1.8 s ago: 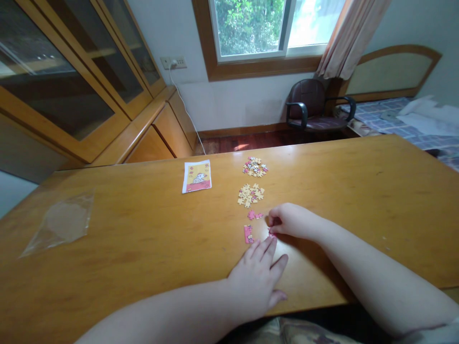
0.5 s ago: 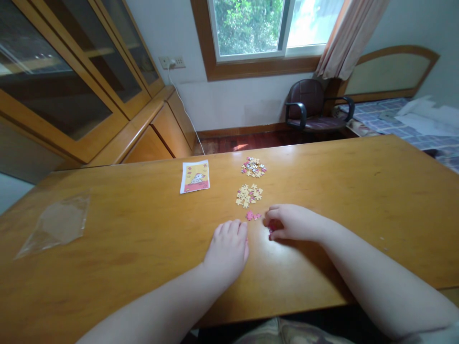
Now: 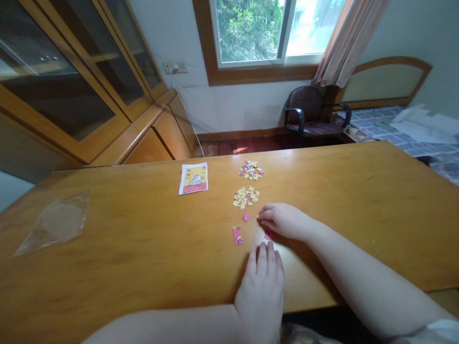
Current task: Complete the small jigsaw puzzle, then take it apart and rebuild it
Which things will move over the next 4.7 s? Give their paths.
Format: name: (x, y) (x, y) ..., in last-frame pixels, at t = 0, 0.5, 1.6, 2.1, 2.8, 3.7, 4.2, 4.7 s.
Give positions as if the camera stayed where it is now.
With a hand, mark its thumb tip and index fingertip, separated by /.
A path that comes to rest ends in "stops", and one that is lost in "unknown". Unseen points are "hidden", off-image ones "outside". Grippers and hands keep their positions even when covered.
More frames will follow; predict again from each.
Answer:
pink patterned puzzle piece: (258, 219) (261, 218) (265, 225) (265, 225) (265, 224) (275, 215) (274, 221) (273, 221)
right hand: (261, 222)/(257, 224) (264, 217)/(260, 218) (267, 224)/(265, 226) (266, 222)/(263, 226) (268, 225)/(263, 226) (278, 222)/(273, 221) stops

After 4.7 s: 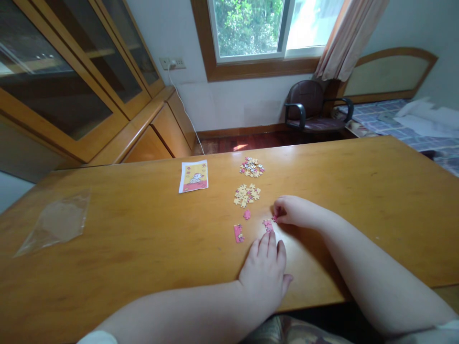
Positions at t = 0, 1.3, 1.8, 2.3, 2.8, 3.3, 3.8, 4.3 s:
pink puzzle piece: (247, 215) (268, 216) (265, 214) (265, 208) (250, 232) (247, 237) stops
left hand: (294, 275)/(282, 242) (269, 215)/(265, 219) (263, 213)/(261, 219) (253, 210)/(254, 207) (237, 236)/(234, 220) (239, 235)/(236, 227) stops
right hand: (280, 220)/(277, 219) (270, 216)/(272, 219) (270, 219)/(268, 213) (269, 211)/(270, 209) (255, 234)/(255, 231) (251, 239)/(252, 236) stops

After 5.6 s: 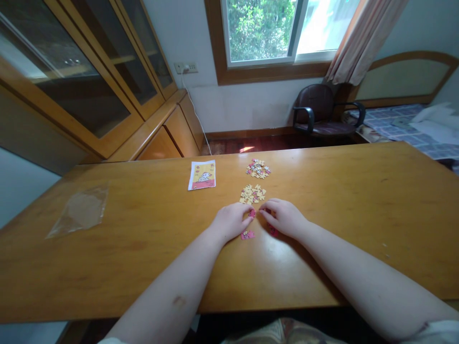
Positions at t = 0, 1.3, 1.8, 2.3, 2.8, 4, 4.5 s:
pink puzzle piece: (252, 213) (257, 212) (257, 215) (257, 233) stops
left hand: (253, 216)/(254, 214) (255, 214)/(252, 217) (253, 214)/(250, 217) (248, 238)/(244, 224) (248, 239)/(244, 224) (253, 216)/(254, 215) (254, 220)/(253, 220)
right hand: (262, 212)/(260, 214) (260, 214)/(258, 212) (259, 217)/(261, 216) (263, 235)/(260, 233) (262, 235)/(258, 235) (266, 210)/(266, 213) (259, 221)/(255, 219)

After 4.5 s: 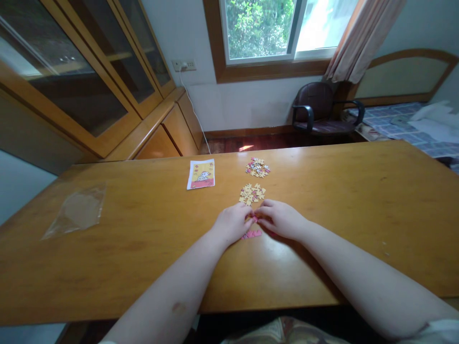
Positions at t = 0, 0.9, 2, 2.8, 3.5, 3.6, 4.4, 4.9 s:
pink puzzle piece: (255, 219) (256, 224) (258, 220) (263, 231) stops
left hand: (254, 219)/(252, 220) (256, 228)/(252, 225) (255, 220)/(254, 220) (251, 241)/(249, 223) (253, 239)/(253, 229) stops
right hand: (258, 220)/(255, 218) (258, 225)/(259, 223) (260, 225)/(259, 224) (267, 233)/(265, 237) (269, 235)/(270, 237) stops

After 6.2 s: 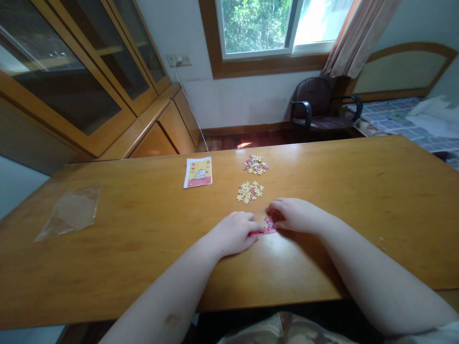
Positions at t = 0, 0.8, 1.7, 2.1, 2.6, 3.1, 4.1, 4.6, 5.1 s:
yellow puzzle piece: hidden hidden hidden (240, 198) (240, 203) (238, 207) (239, 211) (241, 211) (255, 213)
left hand: (260, 236)/(264, 236) (246, 237)/(243, 221) (244, 219)/(242, 213) (237, 204)/(240, 199) (237, 206)/(240, 204) (238, 209)/(237, 208) (238, 213)/(240, 207) (241, 212)/(244, 211) (257, 215)/(252, 210)
right hand: (277, 225)/(269, 215) (275, 234)/(268, 215) (267, 223)/(269, 212) (265, 204)/(266, 200) (265, 204)/(266, 201) (264, 204)/(265, 201) (263, 207)/(263, 204) (263, 209)/(261, 207) (256, 219)/(255, 213)

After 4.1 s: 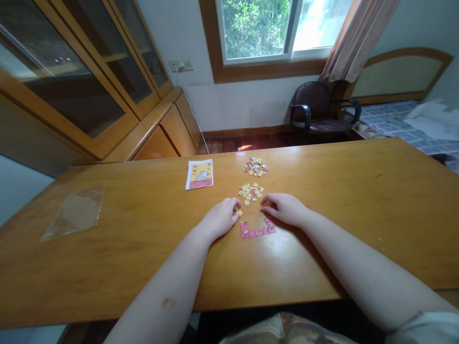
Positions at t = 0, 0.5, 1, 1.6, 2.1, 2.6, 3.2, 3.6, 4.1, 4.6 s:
yellow puzzle piece: (240, 212) (242, 212) (256, 214) (266, 206) (266, 213) stops
left hand: (239, 214)/(240, 209) (241, 213)/(244, 212) (257, 216)/(252, 211) (265, 236)/(268, 225) (264, 237)/(266, 226) (265, 238)/(266, 226) (265, 237)/(267, 226) (259, 222)/(263, 215) (250, 211)/(253, 207) (249, 211)/(252, 207)
right hand: (264, 209)/(263, 205) (263, 211)/(261, 208) (256, 220)/(255, 215) (267, 207)/(265, 205) (267, 212)/(267, 213) (268, 214)/(265, 214) (266, 214)/(265, 212) (262, 206)/(256, 194) (265, 200)/(259, 198) (263, 202)/(264, 203)

